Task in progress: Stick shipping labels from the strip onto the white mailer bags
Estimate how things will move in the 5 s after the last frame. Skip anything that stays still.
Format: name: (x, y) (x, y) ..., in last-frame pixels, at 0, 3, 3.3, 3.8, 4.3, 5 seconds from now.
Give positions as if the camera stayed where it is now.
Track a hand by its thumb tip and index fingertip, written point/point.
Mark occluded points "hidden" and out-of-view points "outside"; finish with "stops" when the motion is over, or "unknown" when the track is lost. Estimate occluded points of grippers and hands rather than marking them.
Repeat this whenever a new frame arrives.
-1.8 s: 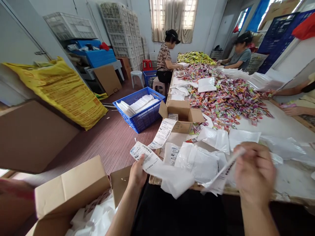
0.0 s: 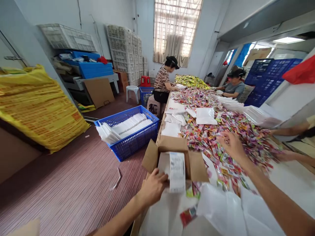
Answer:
strip of shipping labels: (177, 172) (155, 165) (179, 149) (171, 156) outside outside
small cardboard box: (173, 163) (157, 143) (175, 139) (178, 146) stops
white mailer bag: (206, 116) (201, 125) (218, 181) (238, 190) outside outside
left hand: (165, 186)/(165, 189) (147, 170)/(154, 174) (173, 152)/(173, 159) (172, 163)/(173, 161) outside outside
right hand: (219, 137)/(221, 134) (200, 128)/(199, 125) (234, 180)/(216, 170) (261, 201)/(242, 183) outside outside

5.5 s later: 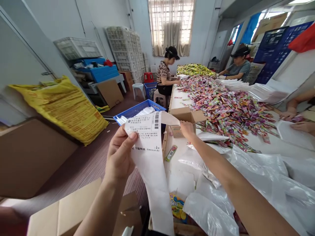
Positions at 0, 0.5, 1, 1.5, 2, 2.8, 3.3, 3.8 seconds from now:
strip of shipping labels: (146, 134) (154, 169) (146, 188) (153, 202) (163, 195) (169, 181) (168, 186) (170, 185)
white mailer bag: (209, 213) (209, 213) (208, 196) (196, 208) stops
handful of candy packets: hidden hidden hidden (234, 213) (223, 194) (261, 120) hidden hidden
left hand: (137, 133)/(136, 130) (149, 172)/(148, 172) (142, 200)/(142, 179) (150, 220)/(146, 198) (157, 212)/(153, 192) (166, 196)/(165, 185) (167, 196)/(166, 186) (169, 198)/(168, 187)
right hand: (181, 127)/(181, 126) (202, 151)/(205, 139) (210, 210)/(206, 202) (192, 210)/(186, 199) (207, 193)/(224, 187) (242, 140)/(248, 123) (218, 203)/(213, 204) unknown

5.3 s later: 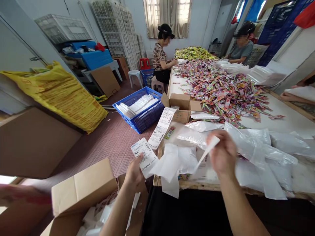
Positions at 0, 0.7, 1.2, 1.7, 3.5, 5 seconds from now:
strip of shipping labels: (145, 156) (164, 157) (163, 156) (164, 160) hidden (178, 165)
white mailer bag: (256, 177) (250, 171) (314, 139) (201, 162) stops
shipping label: (206, 153) (185, 158) stops
shipping label: hidden hidden hidden hidden (212, 157) (201, 160)
left hand: (146, 154)/(149, 152) (165, 160)/(168, 161) (165, 157)/(166, 158) (166, 165)/(163, 155) unknown
right hand: (203, 142)/(198, 143) (257, 175)/(276, 186) outside (207, 144)/(203, 139) (221, 157)/(222, 155) (194, 183)/(189, 174)

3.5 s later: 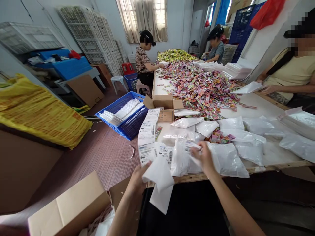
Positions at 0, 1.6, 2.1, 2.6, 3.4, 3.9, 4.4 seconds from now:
strip of shipping labels: hidden (161, 164) (150, 167) (148, 170) (139, 163) (145, 157) (147, 159)
white mailer bag: (227, 159) (227, 159) (227, 159) (222, 162) (187, 183) hidden hidden
white mailer bag: (166, 156) (166, 156) (166, 156) (166, 156) (155, 164) hidden hidden
white mailer bag: (186, 157) (186, 157) (186, 157) (186, 157) (177, 166) hidden hidden
shipping label: (194, 151) (187, 155) (187, 155) (187, 155) hidden hidden hidden
shipping label: hidden hidden (219, 159) (218, 163) (193, 177) hidden hidden
right hand: (200, 148)/(202, 147) (175, 177)/(170, 170) (221, 146)/(225, 145) (213, 148)/(217, 148) (169, 151)/(180, 155) unknown

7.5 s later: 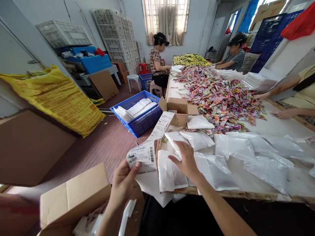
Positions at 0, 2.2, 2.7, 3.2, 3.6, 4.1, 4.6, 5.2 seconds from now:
strip of shipping labels: (143, 157) (148, 157) (150, 161) (130, 161) (148, 168) (161, 165) (166, 167) (173, 170)
white mailer bag: (197, 140) (197, 140) (197, 140) (196, 151) (187, 173) stops
white mailer bag: (176, 141) (182, 143) (182, 143) (182, 143) (182, 143) (182, 143) (182, 143) (187, 142)
shipping label: hidden (220, 189) (211, 174) (215, 180) stops
shipping label: hidden hidden hidden hidden hidden hidden (181, 176) (189, 169)
left hand: (140, 164)/(139, 153) (153, 163)/(156, 157) (151, 164)/(154, 163) (129, 160)/(133, 157) (149, 168)/(149, 160) (161, 164)/(168, 163) unknown
right hand: (170, 157)/(173, 144) (239, 179)/(232, 182) (196, 162)/(201, 148) (213, 160)/(210, 159) (207, 165)/(202, 168) (178, 188)/(171, 194) (176, 173)/(177, 159) (190, 134)/(193, 140)

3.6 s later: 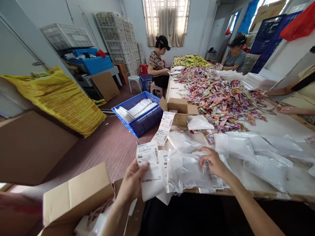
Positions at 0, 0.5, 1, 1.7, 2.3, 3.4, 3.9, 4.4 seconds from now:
strip of shipping labels: (150, 164) (161, 162) (167, 164) (174, 167) (176, 167) (169, 173) (165, 171) (155, 170)
white mailer bag: (183, 141) (183, 141) (183, 141) (188, 140) hidden (216, 169) stops
shipping label: hidden hidden (181, 169) (189, 163) stops
shipping label: hidden hidden hidden hidden hidden hidden (172, 177) (207, 168)
left hand: (150, 164)/(150, 157) (161, 161)/(168, 160) unknown
right hand: (207, 163)/(202, 166) (178, 183)/(171, 188) (177, 170)/(177, 156) (190, 133)/(194, 138) unknown

